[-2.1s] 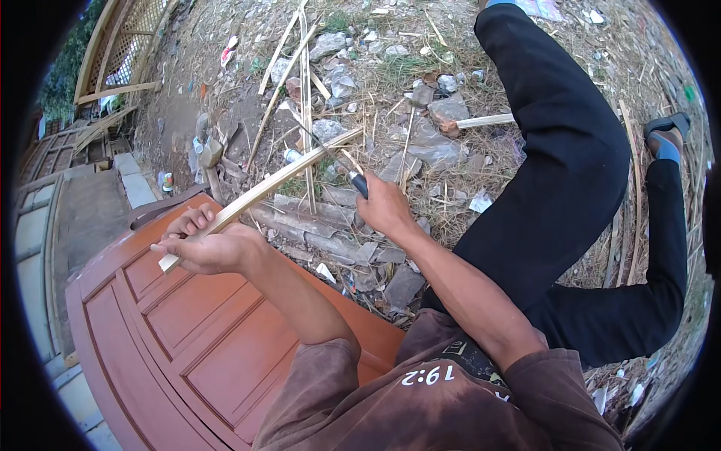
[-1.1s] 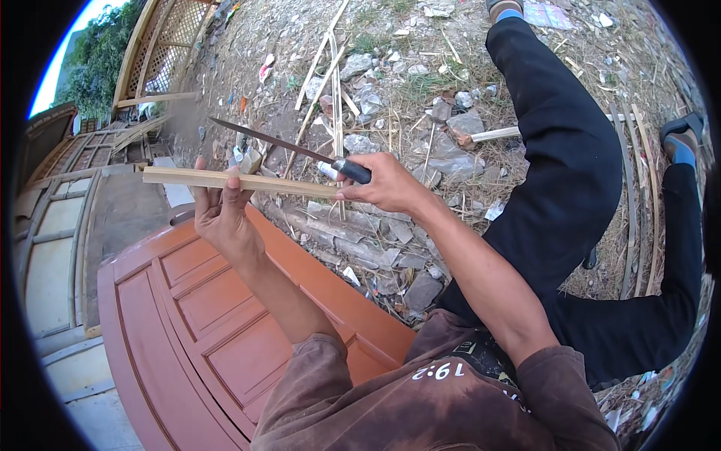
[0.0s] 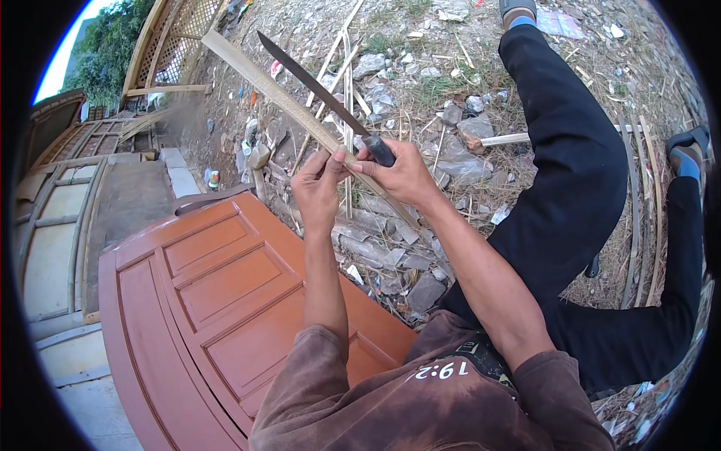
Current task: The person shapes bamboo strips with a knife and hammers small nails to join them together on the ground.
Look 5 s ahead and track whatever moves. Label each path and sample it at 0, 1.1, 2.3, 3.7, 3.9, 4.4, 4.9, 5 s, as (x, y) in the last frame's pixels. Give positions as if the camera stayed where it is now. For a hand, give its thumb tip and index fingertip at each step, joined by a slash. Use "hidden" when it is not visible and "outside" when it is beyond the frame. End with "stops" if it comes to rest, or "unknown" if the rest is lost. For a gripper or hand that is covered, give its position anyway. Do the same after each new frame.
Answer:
long knife with black handle: (329, 99) (379, 92) (329, 155) (326, 159) (375, 147) (381, 143) (287, 185) (370, 151)
flat bamboo strip: (315, 129) (375, 153) (308, 157) (316, 171) (319, 172) (322, 173) (316, 176) (321, 172)
thin bamboo sliver: hidden (271, 176) hidden (291, 167) stops
left hand: (337, 150)/(343, 149) (251, 129)/(234, 125) (251, 183)/(275, 152) (203, 213)/(199, 185) (207, 213)/(202, 190) (216, 216)/(213, 202) stops
right hand: (353, 167)/(363, 164) (373, 157)/(388, 155) (360, 200)/(375, 195) (381, 196)/(381, 193) (405, 190)/(404, 186) (417, 182)/(416, 182) (370, 196)/(367, 192) (394, 188)/(394, 186)

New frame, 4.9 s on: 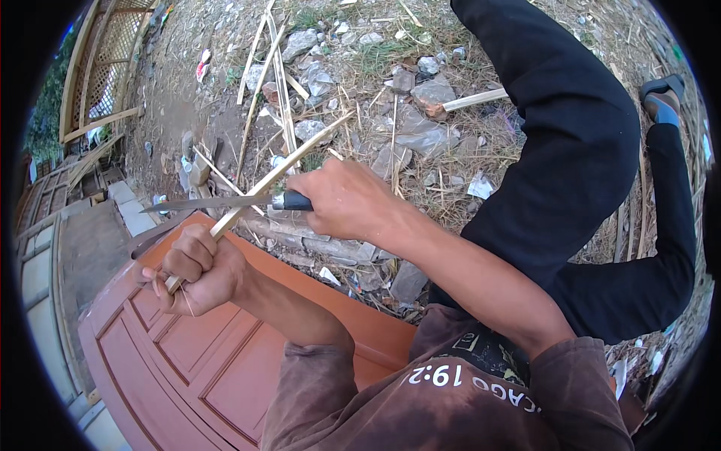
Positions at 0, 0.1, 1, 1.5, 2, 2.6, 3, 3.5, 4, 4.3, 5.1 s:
long knife with black handle: (231, 202) (319, 139) (246, 183) (359, 129) (325, 170) (320, 175) (363, 176) (314, 151) (287, 151) (301, 152) (215, 200)
flat bamboo strip: (258, 189) (264, 183) (260, 183) (254, 178) (235, 196) (238, 199) (225, 187) (195, 180) (204, 174) (202, 181) (220, 185)
left hand: (154, 281)/(148, 268) (155, 277)/(147, 265) (156, 282)/(159, 276) (144, 261)/(148, 256) (104, 256)/(103, 248) (117, 256)/(116, 249) (106, 226)/(106, 216) (74, 251)/(73, 249) (93, 246)/(92, 242) (90, 254)/(91, 251) (109, 273)/(123, 278)
right hand: (329, 193)/(324, 188) (355, 177)/(354, 174) (340, 182)/(336, 178) (382, 160)/(383, 157) (348, 198)/(354, 179) (356, 207)/(365, 195) (385, 202)/(395, 194) (336, 180)/(348, 172) (329, 176)/(341, 169) (328, 166)/(338, 158) (272, 227)/(289, 207)

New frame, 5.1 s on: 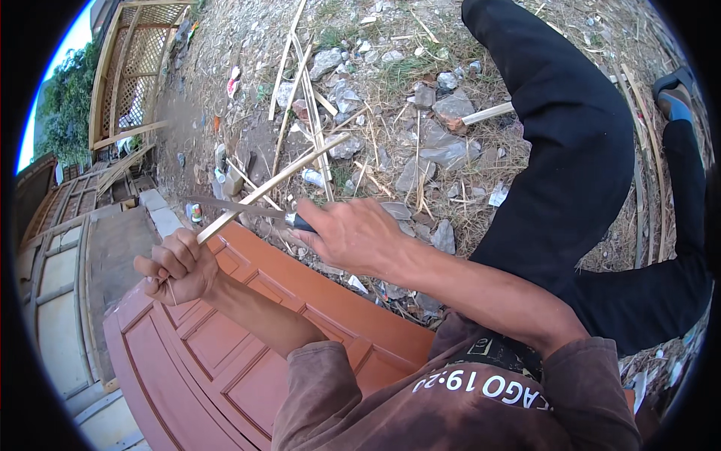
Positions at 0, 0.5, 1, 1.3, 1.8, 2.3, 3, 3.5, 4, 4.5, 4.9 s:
long knife with black handle: (250, 210) (319, 190) (299, 202) (279, 135) (297, 79) (351, 55) (297, 134) (341, 117) (299, 147) (347, 161) (307, 172)
flat bamboo strip: (255, 196) (250, 212) (240, 224) (219, 206) (228, 181) (233, 162) (239, 160) (222, 188) (266, 188) (287, 196) (281, 189)
left hand: (148, 270)/(160, 275) (146, 289)/(159, 296) (140, 316)/(151, 315) (117, 267)/(139, 235) (227, 155)/(217, 164) (242, 146)/(249, 143) (222, 141)/(234, 130) (99, 217)/(110, 193) (160, 238)/(188, 212) (180, 259)/(192, 218) (174, 246)/(193, 217)
right hand: (302, 235)/(318, 218) (331, 207)/(347, 198) (322, 222)/(331, 206) (333, 194)/(341, 176) (350, 161)/(358, 150) (377, 142)/(388, 131) (343, 224)/(350, 191) (372, 182)/(383, 158) (348, 201)/(358, 180) (367, 206)/(377, 193) (350, 223)/(359, 211)

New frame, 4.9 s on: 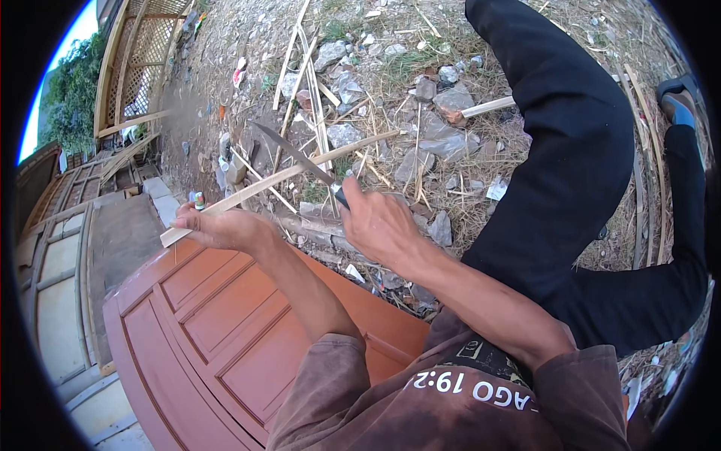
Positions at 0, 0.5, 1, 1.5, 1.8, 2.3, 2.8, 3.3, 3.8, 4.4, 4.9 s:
long knife with black handle: (304, 161) (286, 173) (304, 158) (335, 152) (338, 163) (381, 147) (324, 160) (384, 145) (339, 156) (393, 152) (372, 156)
flat bamboo strip: (278, 177) (273, 182) (277, 174) (275, 169) (276, 164) (276, 154) (279, 156) (281, 160) (277, 158) (274, 162) (241, 170)
left hand: (174, 229)/(193, 203) (172, 233)/(191, 212) (172, 223)/(187, 200) (165, 214)/(177, 190) (163, 204)/(177, 184) (155, 186)/(170, 163) (160, 190)/(188, 178) (162, 193)/(190, 186) (162, 188)/(181, 176) (171, 192)/(181, 181) (131, 211)/(141, 199)
right hand: (345, 211)/(353, 200) (337, 219)/(347, 207) (339, 198)/(349, 190) (369, 193)/(382, 186) (360, 194)/(373, 188) (391, 184)/(405, 182) (361, 196)/(374, 188) (392, 180)/(405, 182) (366, 191)/(379, 190) (394, 194)/(408, 191) (385, 192)/(397, 191)

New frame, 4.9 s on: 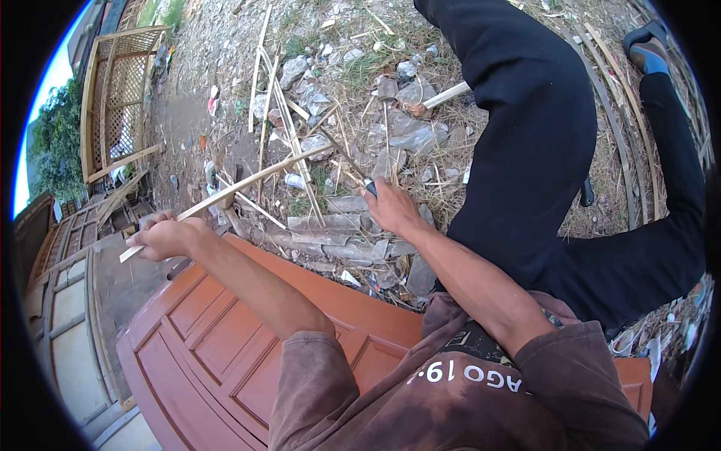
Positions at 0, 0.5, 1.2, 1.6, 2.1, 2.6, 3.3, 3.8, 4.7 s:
long knife with black handle: (349, 160) (292, 185) (313, 172) (334, 156) (289, 111) (278, 98) (294, 145) (331, 184) (342, 164)
flat bamboo strip: (226, 192) (230, 207) (230, 196) (231, 195) (195, 192) (294, 142) (279, 228) (259, 210) (261, 201)
left hand: (131, 243)/(139, 231) (143, 252)/(151, 243) (148, 257)/(159, 246) (151, 254)/(165, 244) (113, 210)/(133, 205) (162, 90)/(167, 87) (201, 280)/(218, 256) (168, 255)/(197, 242) (164, 240)/(188, 228)
right hand: (366, 193)/(379, 190) (329, 207)/(342, 198) (342, 197)/(353, 190) (349, 183)/(362, 180) (310, 163)/(329, 156) (308, 181)/(327, 155) (322, 184)/(343, 181) (347, 208)/(363, 199) (361, 192)/(378, 189)

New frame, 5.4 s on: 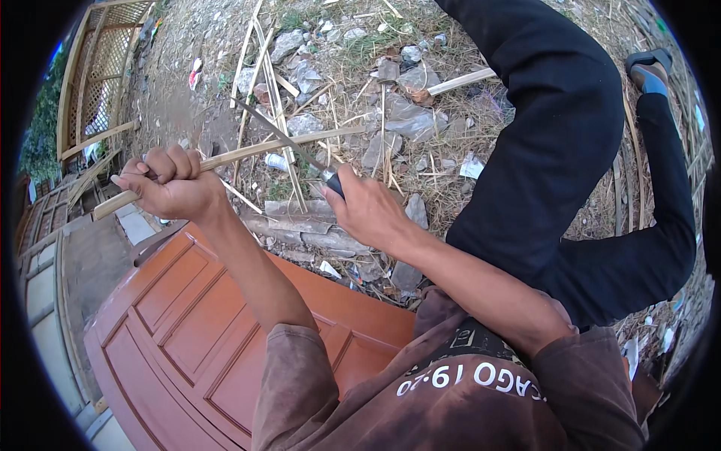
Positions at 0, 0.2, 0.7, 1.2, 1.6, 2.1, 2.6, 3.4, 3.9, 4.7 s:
long knife with black handle: (293, 145) (358, 143) (362, 152) (365, 155) (373, 152) (340, 150) (365, 147) (324, 143) (301, 153) (268, 154)
flat bamboo strip: (229, 157) (235, 149) (227, 151) (229, 146) (236, 141) (239, 142) (234, 156) (198, 173) (199, 175) (246, 161)
left hand: (116, 181)/(147, 170) (113, 171)/(146, 159) (112, 163)/(145, 159) (110, 158)/(143, 159) (112, 157)/(143, 164) (111, 154)/(143, 160) (116, 182)/(147, 182) (93, 224)/(122, 221) (95, 231)/(122, 225) (111, 279)/(150, 239)
right hand: (343, 185)/(360, 184) (364, 183)/(379, 183) (372, 191)/(385, 193) (376, 193)/(391, 194) (377, 191)/(390, 194) (369, 193)/(385, 196) (378, 190)/(391, 192) (335, 178)/(350, 178) (323, 176)/(336, 173) (315, 206)/(332, 194)

